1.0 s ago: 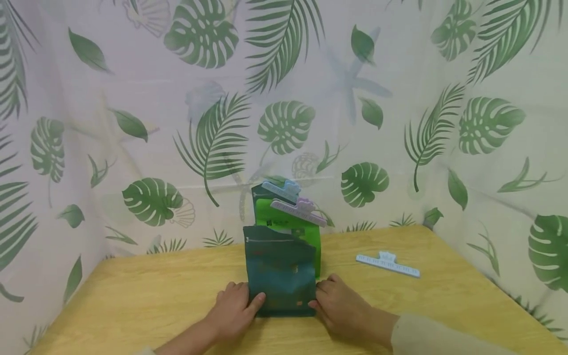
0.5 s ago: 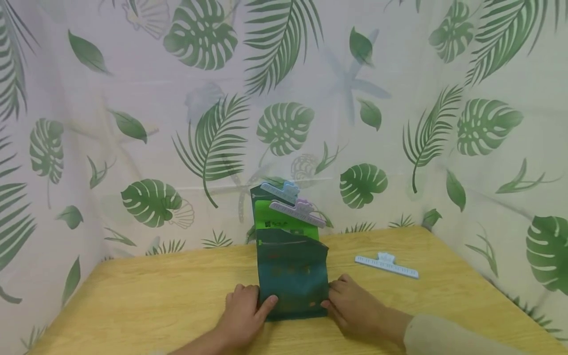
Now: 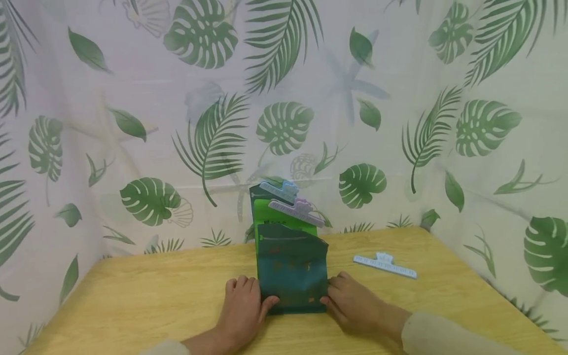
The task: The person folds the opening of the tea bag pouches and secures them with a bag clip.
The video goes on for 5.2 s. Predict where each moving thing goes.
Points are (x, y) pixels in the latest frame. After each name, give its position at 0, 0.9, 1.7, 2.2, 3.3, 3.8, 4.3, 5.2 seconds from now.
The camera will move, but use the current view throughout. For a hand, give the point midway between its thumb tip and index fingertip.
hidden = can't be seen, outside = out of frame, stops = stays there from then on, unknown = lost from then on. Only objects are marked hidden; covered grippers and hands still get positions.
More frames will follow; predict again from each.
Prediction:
long light blue bag clip: (385, 264) (385, 264) (385, 264) (385, 264) (385, 264) (385, 264) (382, 262) (365, 251)
left hand: (279, 287) (277, 253) (303, 217) (300, 226) (302, 233) stops
right hand: (330, 290) (329, 258) (326, 225) (322, 238) (341, 235) (360, 235) (385, 254) (363, 237)

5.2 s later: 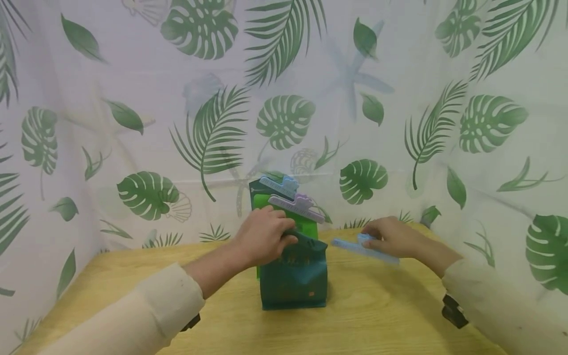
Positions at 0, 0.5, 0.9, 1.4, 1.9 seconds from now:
long light blue bag clip: (366, 248) (348, 235) (339, 241) (321, 239) (306, 234)
right hand: (363, 234) (355, 228) (349, 230) (334, 230) (318, 225)

